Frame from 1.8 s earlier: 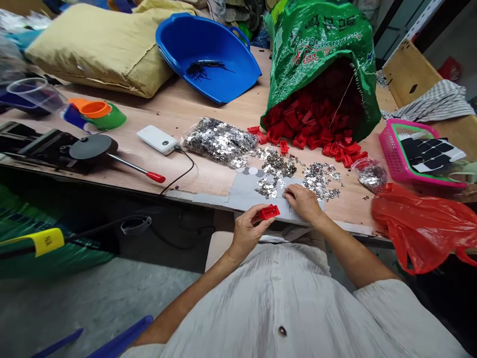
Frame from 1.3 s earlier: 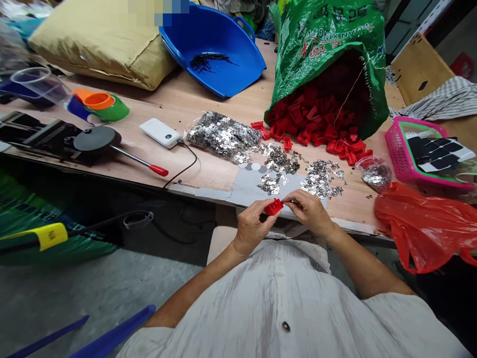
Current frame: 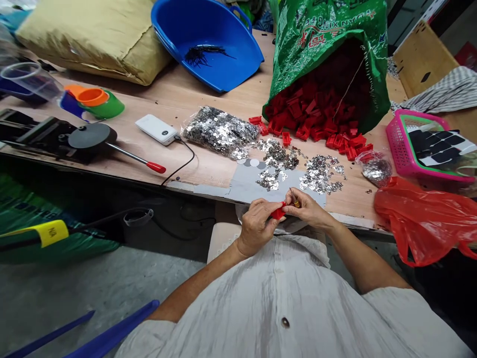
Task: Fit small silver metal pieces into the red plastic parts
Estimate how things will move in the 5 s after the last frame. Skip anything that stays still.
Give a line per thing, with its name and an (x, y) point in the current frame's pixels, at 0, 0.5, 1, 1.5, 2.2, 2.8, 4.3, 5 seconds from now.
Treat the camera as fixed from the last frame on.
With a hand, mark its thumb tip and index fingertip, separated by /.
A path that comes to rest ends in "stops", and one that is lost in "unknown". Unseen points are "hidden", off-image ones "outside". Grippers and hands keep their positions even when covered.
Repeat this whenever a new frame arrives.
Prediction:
red plastic part: (279, 213) (282, 219) (276, 208) (274, 206) (278, 202) (279, 202) (271, 199) (272, 204)
small yellow-handled screwdriver: (296, 202) (299, 208) hidden hidden (299, 200) (294, 207) (280, 205) hidden
left hand: (283, 217)/(285, 207) (285, 225)/(287, 215) (275, 212)/(275, 197) (275, 209)/(274, 194) (278, 203)/(277, 186) (280, 206)/(281, 191) (276, 206)/(279, 197) (268, 197)/(265, 204)
right hand: (282, 208)/(290, 205) (291, 222)/(292, 211) (307, 185)/(304, 184) (305, 184)/(303, 185) (292, 202)/(290, 201) (288, 210)/(285, 211) (282, 206)/(277, 207) (282, 209)/(273, 195)

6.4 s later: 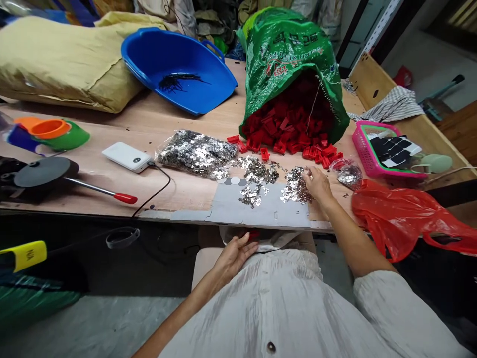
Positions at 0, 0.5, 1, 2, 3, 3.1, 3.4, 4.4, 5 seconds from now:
red plastic part: hidden hidden (260, 215) (251, 218) (258, 227) (261, 231) (261, 233) (254, 226) (254, 218)
small yellow-handled screwdriver: hidden hidden hidden (274, 195) (277, 211) (276, 214) (276, 220) hidden (275, 212)
left hand: (251, 234)/(242, 237) (254, 236)/(250, 232) (263, 223)/(262, 208) (258, 223)/(253, 210) (265, 231)/(264, 218) (267, 233)/(268, 221) (267, 237)/(269, 224) (256, 231)/(253, 212) (253, 220)/(251, 202)
right hand: (303, 174)/(303, 168) (303, 155)/(304, 156) (262, 216)/(267, 218) (268, 197)/(271, 197) (265, 220)/(271, 217) (264, 223)/(272, 219) (265, 228)/(272, 223) (282, 198)/(283, 198) (267, 215)/(265, 217)

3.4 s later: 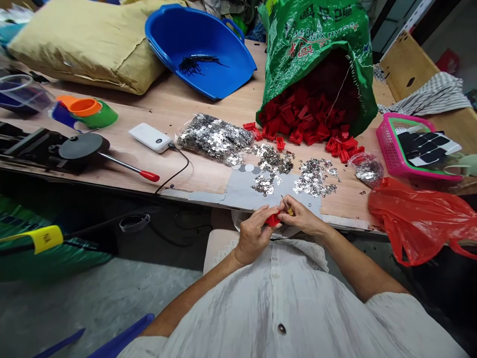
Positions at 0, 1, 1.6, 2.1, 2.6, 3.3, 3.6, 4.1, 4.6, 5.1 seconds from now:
red plastic part: (273, 220) (266, 212) (267, 205) stops
small yellow-handled screwdriver: (288, 209) hidden (288, 201) (284, 210) (284, 208) (284, 206) (283, 206) (283, 207) (282, 206) (278, 206)
left hand: (279, 225)/(281, 212) (268, 217)/(266, 200) (267, 207)/(265, 189) (271, 210)/(269, 192) (273, 209)/(272, 192) (274, 208)/(276, 196) (275, 209)/(277, 196) (275, 209)/(277, 197) stops
right hand: (278, 216)/(284, 211) (295, 189)/(295, 189) (280, 203)/(278, 206) (277, 214)/(274, 215) (280, 211)/(274, 213) (285, 208)/(279, 205) stops

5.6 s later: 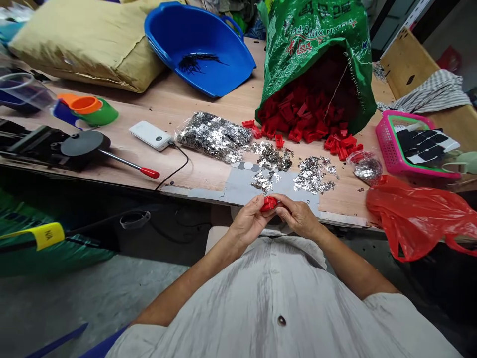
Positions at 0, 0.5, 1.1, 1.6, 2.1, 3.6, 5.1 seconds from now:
red plastic part: hidden hidden hidden (283, 171) (271, 213) (269, 206) (271, 202)
left hand: (266, 196)/(266, 202) (264, 195)/(266, 202) (258, 217)/(248, 218) (267, 209)/(273, 204) (275, 215)/(268, 206) (276, 214)/(269, 201) (274, 207)/(274, 189)
right hand: (276, 209)/(268, 197) (277, 203)/(267, 200) (320, 155)/(321, 149) (294, 180)/(284, 180) (304, 184)/(300, 183) (295, 180)/(295, 180) (280, 210)/(279, 212)

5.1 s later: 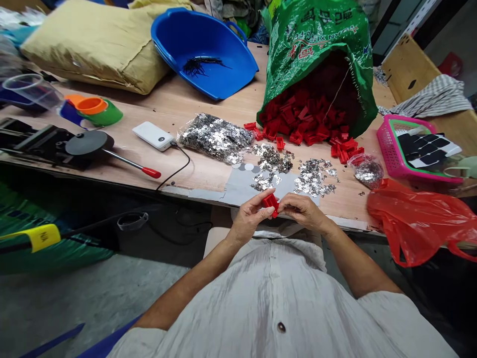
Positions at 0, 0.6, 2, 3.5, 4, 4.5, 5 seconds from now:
left hand: (274, 209)/(274, 191) (270, 209)/(270, 193) (272, 209)/(269, 195) (270, 208)/(264, 196) (270, 208)/(276, 197) (270, 207)/(277, 198) (268, 194)/(266, 194)
right hand: (280, 212)/(279, 214) (301, 188)/(297, 187) (276, 202)/(276, 203) (294, 197)/(286, 195) (280, 207)/(274, 205) (277, 209)/(271, 207) (279, 209)/(279, 190)

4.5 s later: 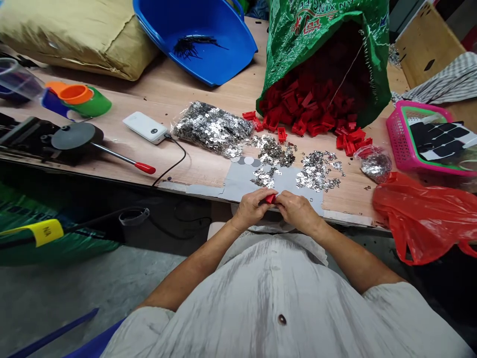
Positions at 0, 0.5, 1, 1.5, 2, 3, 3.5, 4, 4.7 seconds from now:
left hand: (271, 204)/(278, 195) (269, 192)/(266, 192) (269, 200)/(266, 207) (268, 208)/(260, 193) (269, 205)/(265, 192) (281, 211)/(276, 190) (277, 207)/(272, 191) (272, 206)/(277, 194) (272, 206)/(276, 194)
right hand: (278, 205)/(272, 203) (281, 207)/(280, 187) (275, 210)/(275, 198) (304, 186)/(301, 185) (299, 184)/(298, 185) (281, 201)/(286, 201) (291, 198)/(282, 191) (284, 205)/(278, 203) (283, 204)/(277, 204)

